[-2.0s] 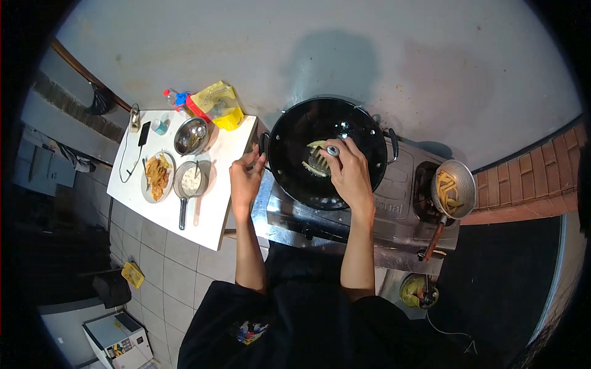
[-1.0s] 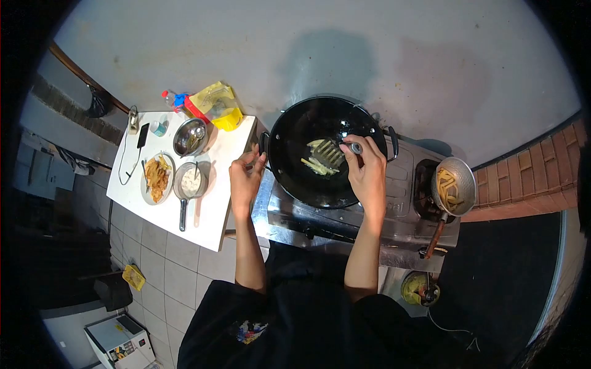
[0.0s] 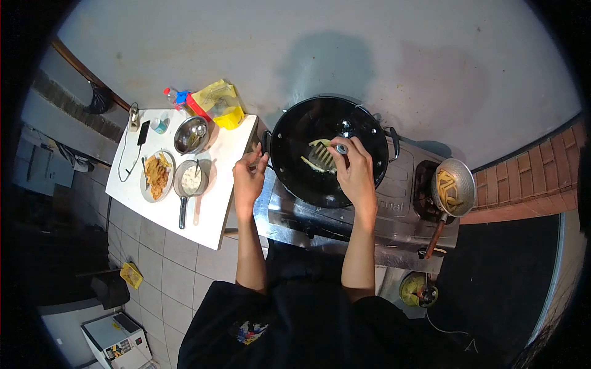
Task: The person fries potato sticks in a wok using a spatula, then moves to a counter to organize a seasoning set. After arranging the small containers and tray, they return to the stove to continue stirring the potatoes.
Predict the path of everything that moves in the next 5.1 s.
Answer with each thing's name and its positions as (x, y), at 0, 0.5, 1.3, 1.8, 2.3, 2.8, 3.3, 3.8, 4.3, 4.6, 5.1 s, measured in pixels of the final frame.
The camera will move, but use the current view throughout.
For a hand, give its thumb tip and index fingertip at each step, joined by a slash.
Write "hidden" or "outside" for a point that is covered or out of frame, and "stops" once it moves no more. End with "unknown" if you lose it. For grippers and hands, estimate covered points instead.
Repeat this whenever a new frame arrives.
slotted metal spatula: (331, 153) (338, 152) (339, 148) (337, 147) (331, 147) (342, 141) (336, 147) (334, 146) (332, 146) (336, 145) (348, 137)
right hand: (332, 148)/(334, 143) (358, 140)/(360, 142) (352, 137)/(354, 137) (345, 135)/(348, 136) (338, 137)/(341, 135) (351, 134)/(355, 133) (344, 136)/(348, 134) (342, 136)/(345, 135) (337, 135)/(342, 135) (341, 133)/(345, 133) (358, 132)/(361, 130)

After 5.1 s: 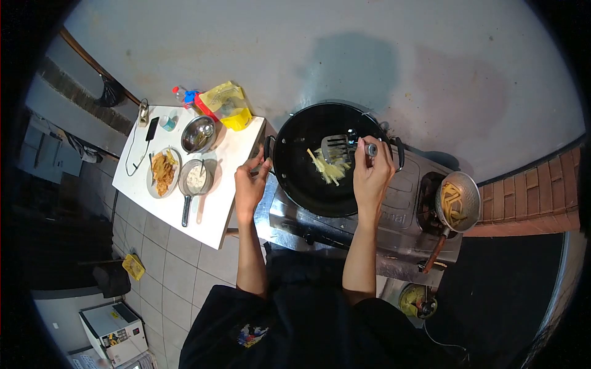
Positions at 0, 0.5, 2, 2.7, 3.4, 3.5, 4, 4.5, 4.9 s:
slotted metal spatula: (349, 148) (340, 156) (341, 157) (358, 147) (354, 157) (352, 156) (365, 151) (348, 155) (357, 162)
bunch of pale potato sticks: (330, 166) (329, 166) (329, 164) (330, 163) (314, 164) (310, 164) (318, 158) (303, 156) (315, 159)
right hand: (360, 143)/(364, 141) (346, 146)/(350, 145) (347, 147)/(351, 144) (367, 143)/(370, 140) (381, 139)/(380, 147) (380, 137)/(379, 145) (383, 157)/(385, 154) (373, 144)/(374, 151) (379, 149)/(381, 154)

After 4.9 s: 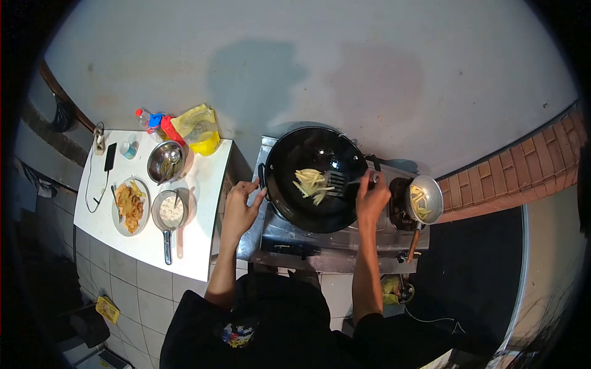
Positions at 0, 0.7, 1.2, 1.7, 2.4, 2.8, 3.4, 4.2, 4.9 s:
slotted metal spatula: (349, 183) (356, 183) (346, 189) (342, 176) (345, 180) (347, 180) (345, 184) (337, 184) (328, 189)
right hand: (368, 170)/(369, 174) (372, 176)/(372, 179) (368, 176)/(366, 183) (366, 167)/(364, 175) (362, 177)/(362, 180) (364, 181)/(364, 181) (368, 184)/(364, 185) (350, 190)/(352, 188) (341, 194)/(344, 190)

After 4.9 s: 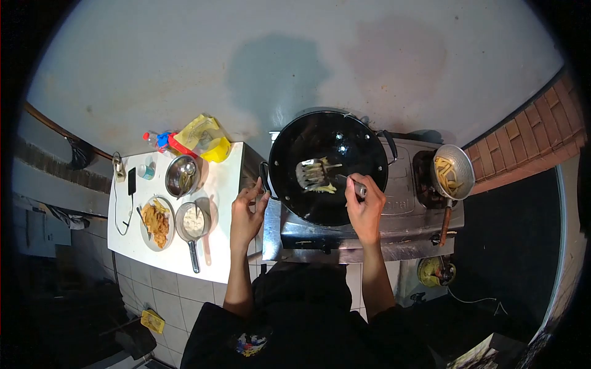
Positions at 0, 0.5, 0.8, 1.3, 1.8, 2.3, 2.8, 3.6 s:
slotted metal spatula: (332, 178) (344, 183) (349, 183) (347, 182) (334, 187) (340, 191) (342, 200) (333, 192)
right hand: (348, 181)/(351, 177) (360, 189)/(362, 186) (362, 185)/(365, 182) (358, 187)/(362, 183) (352, 193)/(356, 191) (372, 192)/(369, 192) (378, 191)/(373, 196) (366, 186)/(360, 191)

